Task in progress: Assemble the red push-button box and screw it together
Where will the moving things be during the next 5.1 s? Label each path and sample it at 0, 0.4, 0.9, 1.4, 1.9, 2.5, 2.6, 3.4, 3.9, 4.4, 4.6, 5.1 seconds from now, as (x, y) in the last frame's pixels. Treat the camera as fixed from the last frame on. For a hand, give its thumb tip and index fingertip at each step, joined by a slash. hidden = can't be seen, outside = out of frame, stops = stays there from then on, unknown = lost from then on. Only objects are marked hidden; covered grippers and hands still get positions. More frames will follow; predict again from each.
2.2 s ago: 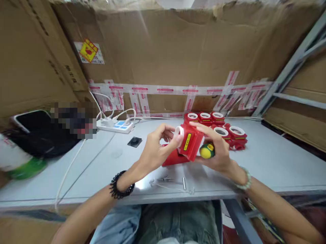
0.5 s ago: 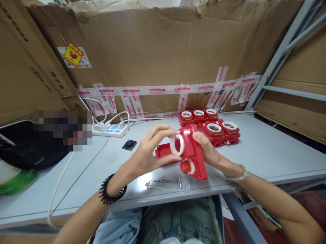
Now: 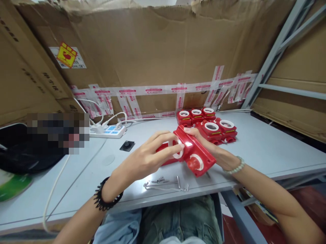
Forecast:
red box cover with button: (190, 151) (190, 150) (182, 142) (171, 138) (181, 139) (182, 140) (182, 140) (178, 140) (170, 144) (167, 148) stops
white plastic ring: (176, 148) (174, 143) (170, 141) (162, 138) (169, 136) (165, 134) (165, 134) (167, 136) (165, 138) stops
green and yellow screwdriver: hidden hidden (199, 144) (185, 155) (195, 144) (196, 144) (196, 145) (196, 143) (194, 142) (192, 142) stops
left hand: (172, 153)/(183, 148) (174, 154)/(180, 136) (173, 148)/(171, 131) (164, 129)/(167, 136) (170, 149)/(171, 125) (167, 140)/(166, 125) (168, 142)/(167, 125) (171, 145)/(171, 125) (169, 150)/(170, 129) (165, 149)/(171, 129) (166, 149)/(171, 129) (168, 150)/(169, 125)

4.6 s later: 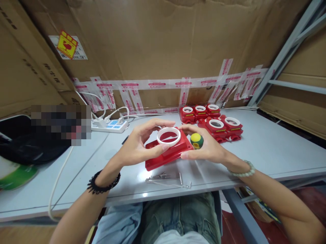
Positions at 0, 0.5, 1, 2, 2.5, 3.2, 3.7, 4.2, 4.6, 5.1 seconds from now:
red box cover with button: (170, 147) (169, 146) (170, 138) (171, 136) (170, 136) (171, 136) (172, 135) (171, 138) (173, 136) (171, 139)
white plastic ring: (169, 136) (168, 134) (169, 128) (171, 125) (171, 126) (171, 124) (172, 124) (169, 128) (172, 126) (169, 128)
green and yellow screwdriver: (197, 140) (195, 140) (197, 134) (198, 133) (198, 134) (197, 134) (198, 133) (196, 136) (198, 134) (197, 137)
left hand: (170, 146)/(175, 125) (172, 146)/(174, 121) (173, 139)/(177, 118) (175, 135)/(179, 116) (175, 136)/(178, 117) (177, 131)/(175, 109) (173, 130)/(176, 108) (179, 130)/(174, 123) (171, 132)/(182, 118) (176, 133)/(178, 117)
right hand: (179, 158)/(175, 133) (178, 157)/(176, 130) (178, 149)/(178, 123) (179, 145)/(180, 120) (179, 146)/(180, 121) (179, 146)/(180, 121) (179, 146)/(181, 121) (178, 150)/(179, 123) (179, 147)/(181, 121) (178, 151)/(179, 123)

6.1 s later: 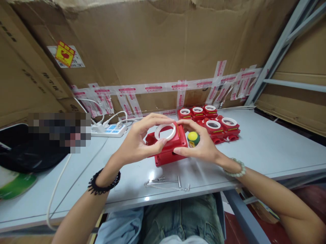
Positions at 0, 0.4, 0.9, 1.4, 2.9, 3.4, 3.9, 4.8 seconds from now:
red box cover with button: (168, 140) (168, 139) (169, 139) (171, 139) (172, 139) (172, 141) (174, 143) (194, 157)
white plastic ring: (165, 131) (166, 131) (165, 132) (163, 135) (164, 135) (163, 137) (162, 137) (178, 144)
green and yellow screwdriver: (194, 138) (194, 138) (194, 139) (192, 141) (192, 142) (191, 144) (191, 147) (198, 138)
left hand: (167, 140)/(176, 123) (167, 140)/(175, 122) (172, 139)/(168, 125) (171, 136)/(162, 125) (171, 142)/(169, 128) (172, 135)/(161, 135) (170, 129)/(158, 136) (180, 165)/(185, 131)
right hand: (174, 153)/(176, 124) (175, 153)/(176, 124) (173, 154)/(175, 125) (172, 155)/(174, 125) (172, 153)/(176, 125) (171, 154)/(176, 128) (172, 154)/(174, 130) (193, 127)/(185, 139)

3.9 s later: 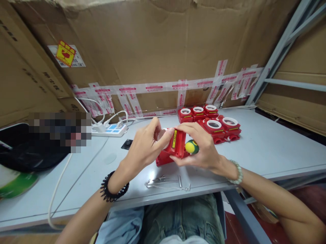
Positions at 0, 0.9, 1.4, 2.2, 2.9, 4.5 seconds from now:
red box cover with button: (175, 143) (196, 157) (179, 149) (176, 141) (176, 139) hidden
white plastic ring: (162, 137) (179, 144) (174, 134) (169, 134) (169, 132) hidden
green and yellow screwdriver: (192, 147) (199, 138) (203, 133) (198, 136) (197, 135) hidden
left hand: (170, 129)/(159, 136) (181, 165)/(186, 131) (172, 141)/(177, 119) (171, 141)/(175, 123) (169, 140)/(173, 122) (176, 159)/(176, 127)
right hand: (173, 154)/(175, 129) (194, 127)/(186, 139) (187, 132)/(179, 126) (180, 144)/(178, 121) (179, 145)/(178, 121) unknown

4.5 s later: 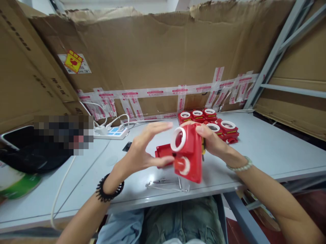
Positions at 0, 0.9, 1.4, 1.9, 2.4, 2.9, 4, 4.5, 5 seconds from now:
red box cover with button: hidden (175, 126) (181, 118) (181, 120) (180, 121) stops
white plastic ring: hidden (179, 120) (187, 111) (186, 112) (185, 113) stops
green and yellow screwdriver: hidden (200, 130) (206, 124) (205, 125) (205, 126) stops
black square plate: (127, 146) (130, 144) (161, 138) (177, 144) stops
left hand: (175, 160)/(175, 130) (137, 145)/(132, 136) (163, 142)/(161, 136) (180, 150)/(181, 142) (180, 150)/(181, 142) (177, 151)/(177, 139) (176, 152)/(175, 141) (170, 148)/(170, 137) (115, 163)/(113, 157)

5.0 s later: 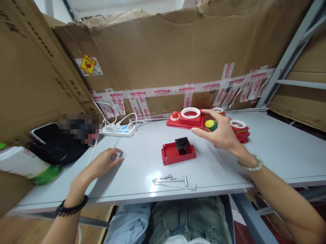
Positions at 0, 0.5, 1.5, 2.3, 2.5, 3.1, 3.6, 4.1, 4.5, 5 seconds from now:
red box cover with button: (186, 121) (186, 119) (187, 120) (186, 120) (186, 121) (178, 137) (178, 145) (177, 147) stops
white plastic ring: (191, 113) (191, 112) (191, 113) (190, 113) (190, 113) (180, 130) (183, 138) (181, 141) stops
green and yellow screwdriver: (211, 125) (212, 125) (212, 125) (211, 125) (211, 125) (205, 132) (195, 143) stops
clear round disc: (120, 155) (134, 156) (181, 142) stops
left hand: (125, 158)/(122, 153) (136, 159)/(136, 153) (181, 146)/(181, 140) (184, 150)/(182, 136) (179, 147)/(174, 136) (183, 147)/(181, 125) (184, 153)/(181, 135) (183, 156)/(180, 138) (182, 156)/(180, 138) (183, 158)/(180, 142)
right hand: (192, 130)/(198, 112) (193, 129)/(199, 111) (193, 129)/(199, 112) (192, 129)/(199, 112) (192, 130)/(198, 112) (189, 144)/(185, 122) (185, 155)/(183, 145) (188, 155)/(183, 145) (188, 155)/(183, 144) (188, 150)/(185, 145)

